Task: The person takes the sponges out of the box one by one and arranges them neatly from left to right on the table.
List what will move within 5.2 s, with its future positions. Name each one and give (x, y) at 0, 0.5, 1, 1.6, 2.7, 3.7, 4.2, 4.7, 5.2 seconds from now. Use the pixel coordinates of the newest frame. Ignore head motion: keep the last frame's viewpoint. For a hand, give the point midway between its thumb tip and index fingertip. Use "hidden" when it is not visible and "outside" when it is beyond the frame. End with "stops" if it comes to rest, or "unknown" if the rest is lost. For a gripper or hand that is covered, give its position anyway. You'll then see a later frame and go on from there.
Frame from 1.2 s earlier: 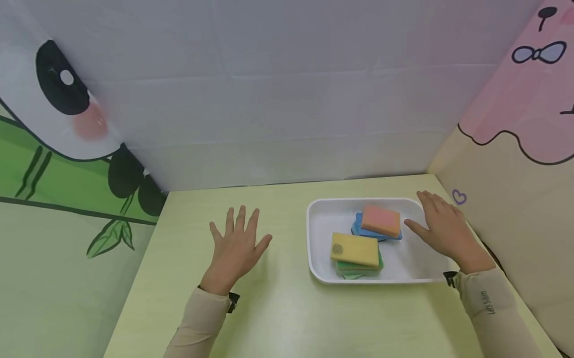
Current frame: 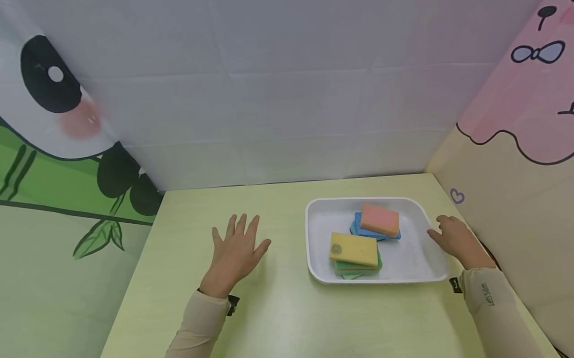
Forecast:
yellow sponge: (353, 249) (353, 249) (353, 249) (353, 249) (364, 251) (366, 251) (353, 240) (327, 230) (293, 220)
left hand: (255, 228) (259, 231) (265, 232) (283, 237) (349, 247) (349, 249) (337, 240) (312, 230) (279, 221)

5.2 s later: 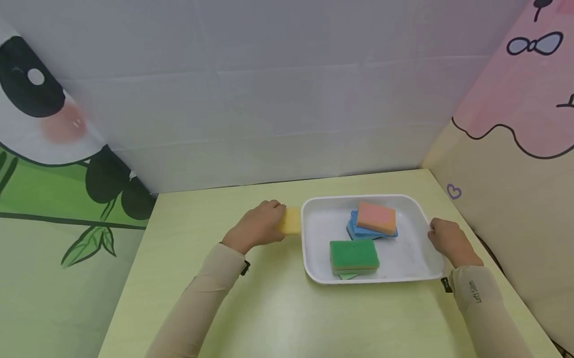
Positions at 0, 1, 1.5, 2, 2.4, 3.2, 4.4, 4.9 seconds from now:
yellow sponge: (290, 221) (227, 217) (211, 218) (203, 223) (202, 226) (202, 226) (191, 226) (191, 226)
left hand: (275, 222) (214, 218) (198, 218) (192, 221) (189, 223) (188, 221) (203, 236) (223, 232)

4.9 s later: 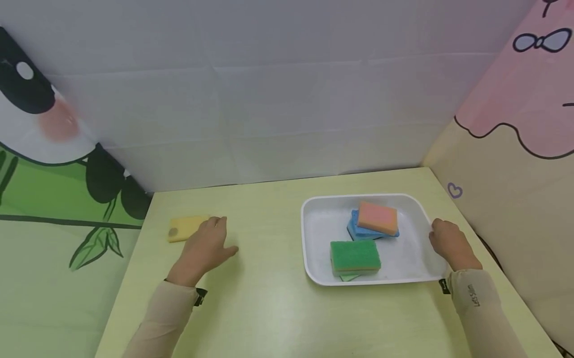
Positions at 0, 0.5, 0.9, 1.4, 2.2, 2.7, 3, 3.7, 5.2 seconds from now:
bright green and yellow sponge: (355, 256) (355, 256) (355, 256) (355, 256) (355, 256) (367, 255) (368, 254) (361, 249) (240, 215)
left hand: (223, 233) (264, 229) (300, 233) (318, 240) (339, 249) (350, 255) (349, 255) (343, 247) (229, 218)

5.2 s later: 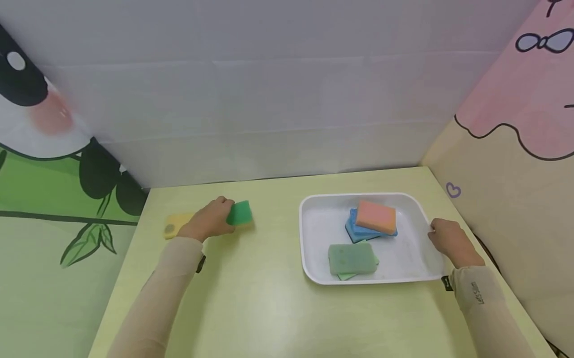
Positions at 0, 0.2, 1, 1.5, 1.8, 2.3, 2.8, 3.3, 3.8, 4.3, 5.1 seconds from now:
left hand: (226, 215) (225, 215) (225, 217) (227, 219) (226, 218) (233, 217) (259, 208) (287, 218) (309, 234) (332, 248) (343, 258)

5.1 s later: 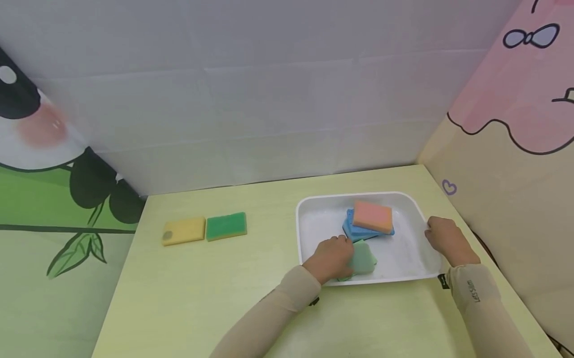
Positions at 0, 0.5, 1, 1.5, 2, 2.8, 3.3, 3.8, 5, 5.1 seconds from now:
pale grey-green sponge: (361, 259) (360, 258) (360, 253) (346, 241) (321, 230) (280, 215) (273, 214) stops
left hand: (340, 259) (341, 260) (338, 256) (325, 244) (301, 232) (263, 218) (259, 213) stops

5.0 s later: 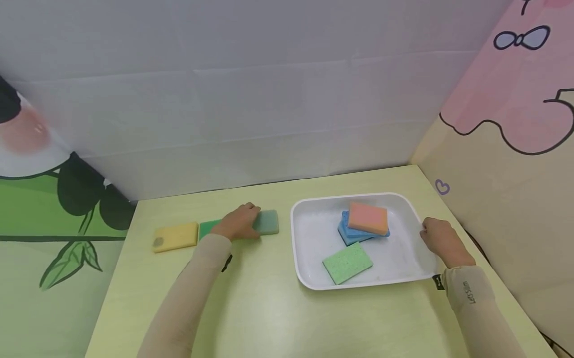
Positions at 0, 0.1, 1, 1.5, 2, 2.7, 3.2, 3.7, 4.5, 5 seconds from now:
pink and orange sponge: (368, 218) (368, 218) (368, 218) (368, 218) (368, 218) (368, 218) (379, 221) (379, 221) (352, 222) (324, 223)
left hand: (253, 220) (253, 221) (266, 234) (284, 225) (319, 217) (352, 215) (365, 219) (366, 220) (337, 223) (308, 224)

